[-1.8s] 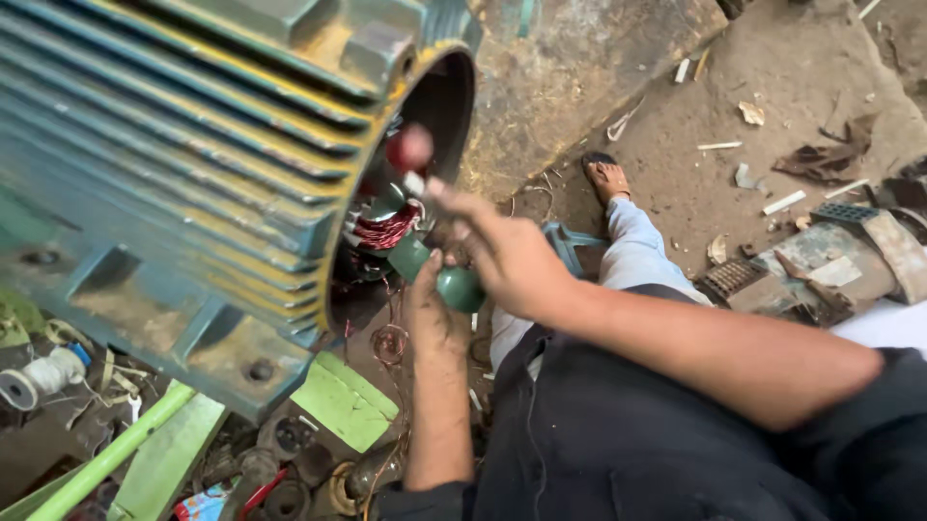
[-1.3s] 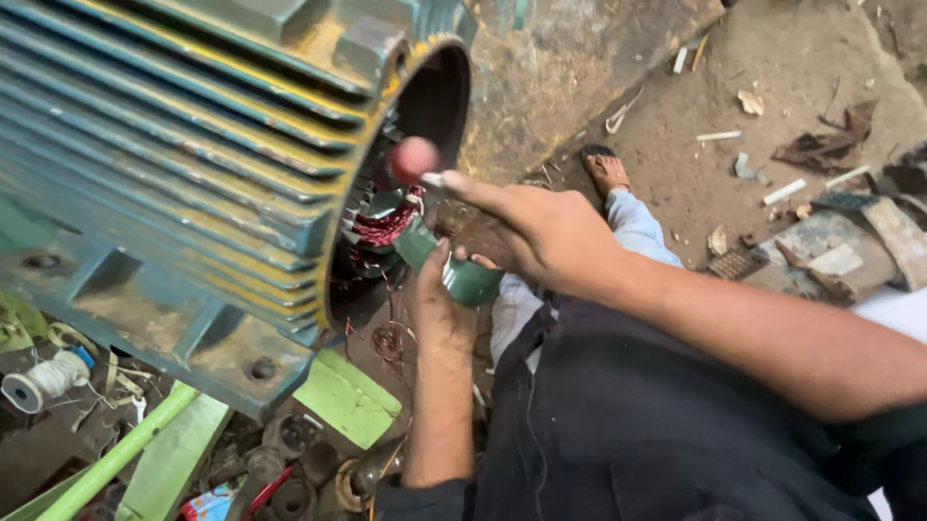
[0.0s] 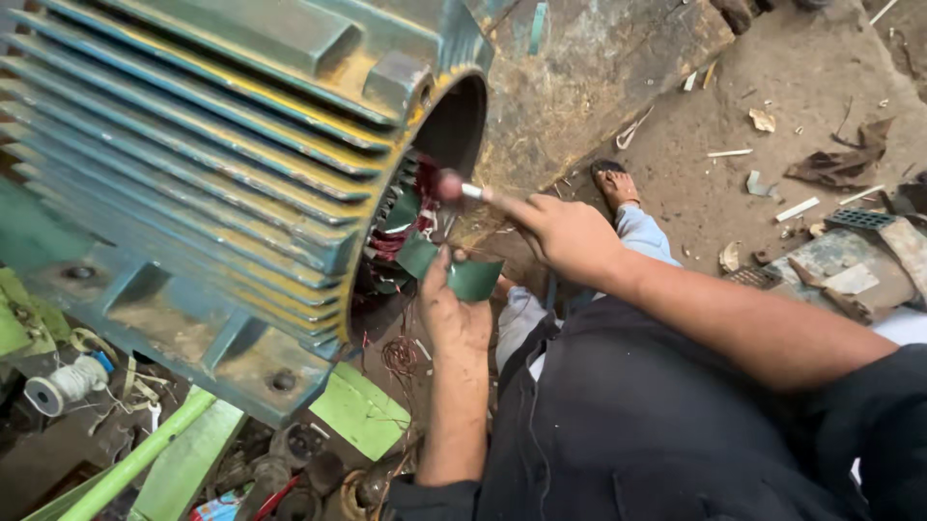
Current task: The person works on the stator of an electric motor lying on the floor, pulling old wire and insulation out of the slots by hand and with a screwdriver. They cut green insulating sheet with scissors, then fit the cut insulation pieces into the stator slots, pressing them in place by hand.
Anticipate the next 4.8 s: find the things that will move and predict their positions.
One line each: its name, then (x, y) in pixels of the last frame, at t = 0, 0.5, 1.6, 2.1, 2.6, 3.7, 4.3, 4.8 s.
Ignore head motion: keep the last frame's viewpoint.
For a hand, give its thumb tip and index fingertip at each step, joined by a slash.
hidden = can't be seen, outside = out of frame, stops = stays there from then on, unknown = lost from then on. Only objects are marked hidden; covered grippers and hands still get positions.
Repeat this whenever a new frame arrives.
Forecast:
blue finned motor stator housing: (239, 177) (239, 177) (239, 177) (239, 177) (246, 178) (280, 198) (293, 269) (283, 263)
red-tipped mallet with metal handle: (481, 194) (479, 188) outside stops
cut piece of green insulating sheet: (456, 274) (460, 278) (414, 317) (588, 349) outside outside outside outside
left hand: (437, 250)/(446, 249) (443, 254)/(453, 250) (423, 319)/(383, 319) (549, 350)/(529, 305) (20, 330)/(11, 282) (61, 407)/(68, 380) (125, 478)/(167, 418) (212, 476)/(223, 444)
right hand: (523, 236)/(489, 193) (519, 221)/(486, 182) (572, 214)/(545, 193) (558, 348)/(515, 321) outside outside outside outside

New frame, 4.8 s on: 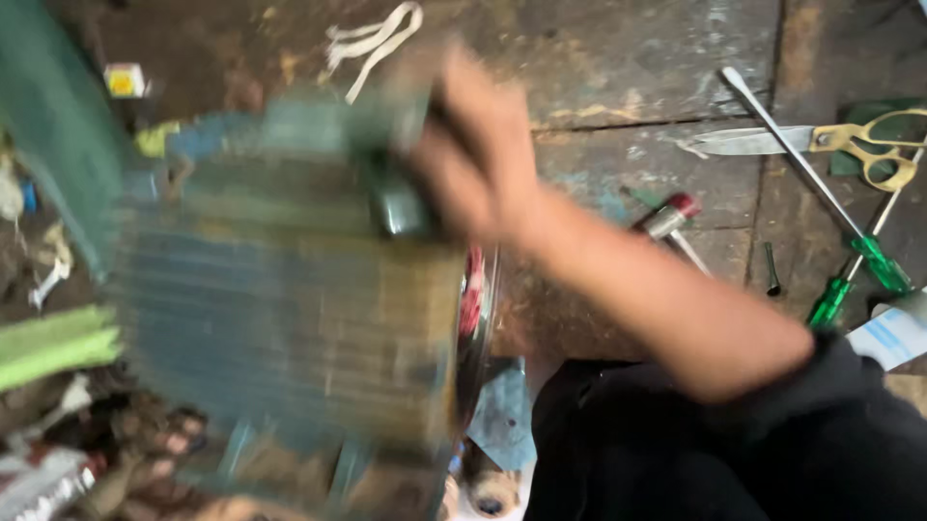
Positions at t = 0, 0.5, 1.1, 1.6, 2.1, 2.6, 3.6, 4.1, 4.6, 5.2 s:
blue finned motor stator housing: (290, 304) (275, 204) (270, 199) (385, 228) (389, 204) stops
cut piece of green insulating sheet: (369, 152) (407, 113) outside (558, 344) (719, 208) (492, 397) (493, 334) (466, 388) (485, 374) (494, 336)
left hand: (143, 513)/(159, 468) (188, 432)/(180, 418) (297, 411)/(241, 437) (639, 435)/(537, 456) (545, 444)/(542, 432) (463, 410)/(468, 368) (472, 318)/(479, 298) (464, 362)/(466, 341) (445, 342)/(472, 323) (467, 319)/(472, 298)
right hand: (420, 137)/(411, 97) (483, 53)/(454, 39) (395, 436)/(367, 449) unknown

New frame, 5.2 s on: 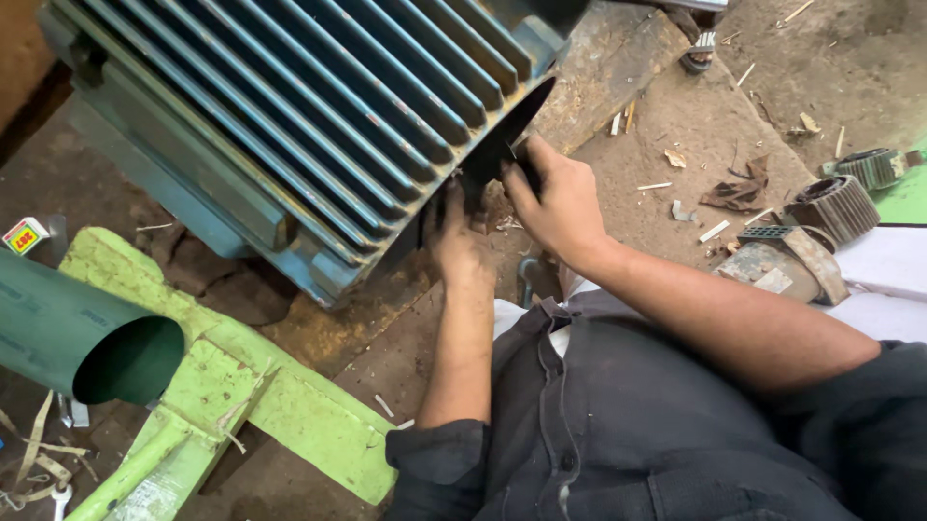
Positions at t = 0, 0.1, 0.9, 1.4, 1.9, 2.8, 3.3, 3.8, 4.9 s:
left hand: (458, 191)/(450, 178) (456, 192)/(449, 177) (465, 184)/(462, 169) (464, 184)/(471, 173) (467, 188)/(476, 169) (472, 193)/(482, 172) (472, 190)/(473, 173) (472, 182)/(468, 167) (477, 179)/(474, 163)
right hand: (507, 165)/(520, 162) (508, 164)/(516, 154) (493, 150)/(500, 125) (501, 154)/(509, 129) (504, 154)/(506, 112) (503, 155)/(505, 117) (500, 150)/(503, 113) (502, 152)/(507, 131) (495, 137)/(501, 106)

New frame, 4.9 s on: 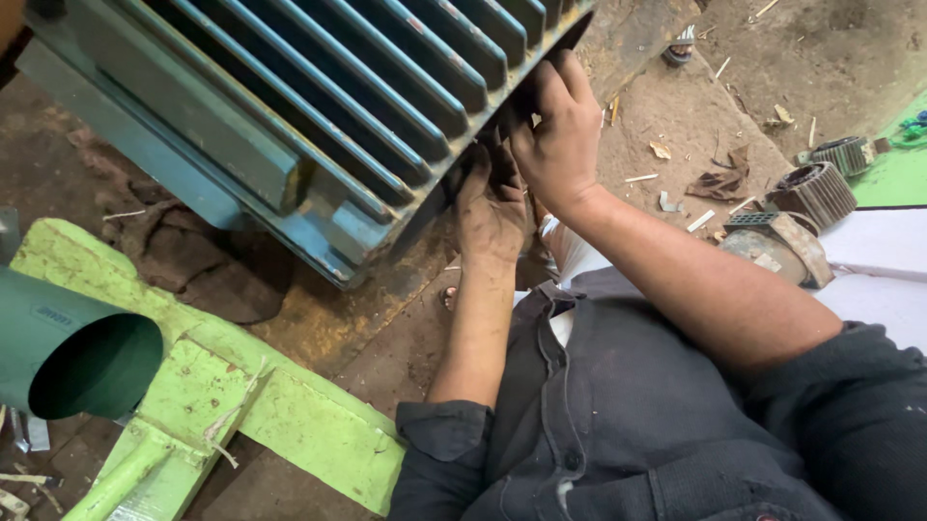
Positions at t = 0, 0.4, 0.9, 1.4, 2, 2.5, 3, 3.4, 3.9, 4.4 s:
cut piece of green insulating sheet: hidden (524, 105) (517, 100) (492, 120) hidden hidden hidden hidden hidden hidden
left hand: (484, 155)/(480, 139) (505, 184)/(515, 181) (449, 115)/(446, 90) (441, 96)/(426, 91) (448, 85)/(431, 78) (448, 84)/(429, 75) (450, 90)/(429, 78) (463, 98)/(439, 84) (486, 180)/(482, 164) (489, 166)/(488, 162)
right hand: (512, 100)/(521, 63) (509, 103)/(532, 82) (510, 105)/(523, 100) (511, 106)/(521, 96) (510, 107)/(523, 97) (504, 107)/(523, 71) (505, 109)/(520, 80) (505, 99)/(520, 58) (523, 95)/(533, 80) (530, 94)/(537, 92)

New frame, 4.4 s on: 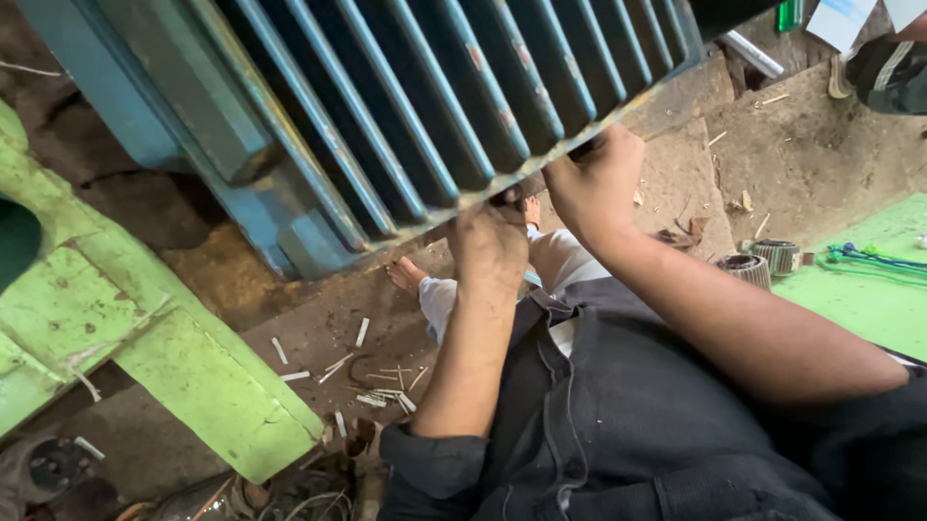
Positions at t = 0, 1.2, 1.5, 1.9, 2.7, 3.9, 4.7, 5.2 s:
red-tipped mallet with metal handle: (739, 46) (739, 46) (739, 46) (739, 46) (739, 46) (739, 46) (698, 130) (530, 199)
left hand: (478, 178)/(478, 173) (459, 156)/(429, 138) (482, 181)/(460, 162) (495, 134)/(474, 106) (469, 153)/(448, 125) (515, 166)/(455, 132) (453, 190)/(454, 181) (430, 164)/(422, 157)
right hand: (546, 129)/(553, 130) (530, 121)/(547, 111) (529, 122)/(550, 119) (522, 123)/(536, 109) (527, 131)/(556, 103) (620, 131)/(641, 117) (703, 167)/(700, 115) (552, 278)/(526, 216)

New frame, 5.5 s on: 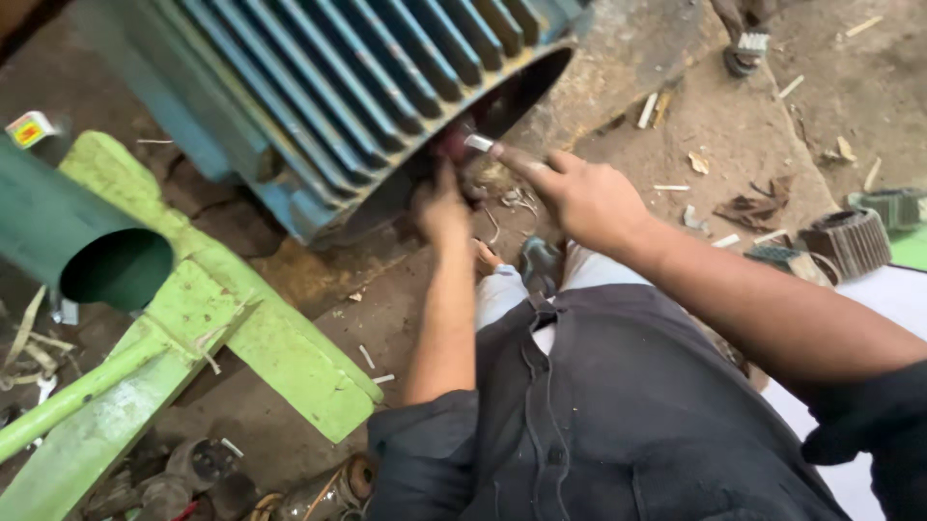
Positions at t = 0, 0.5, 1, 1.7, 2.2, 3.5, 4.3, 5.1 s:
red-tipped mallet with metal handle: (490, 148) (473, 228) (507, 146) (472, 266) (518, 142) (490, 179) (490, 192) (553, 207)
left hand: (446, 147)/(459, 167) (441, 142)/(450, 169) (443, 144)/(447, 160) (449, 151)/(440, 142) (437, 143)/(454, 171) (456, 161)/(454, 157) (463, 161)/(445, 146) (479, 181)/(460, 148)
right hand: (540, 234)/(485, 197) (527, 221)/(471, 208) (553, 192)/(496, 171) (550, 224)/(500, 212) (562, 206)/(517, 173) (526, 229)/(488, 197) (556, 228)/(499, 202) (610, 216)/(584, 208)

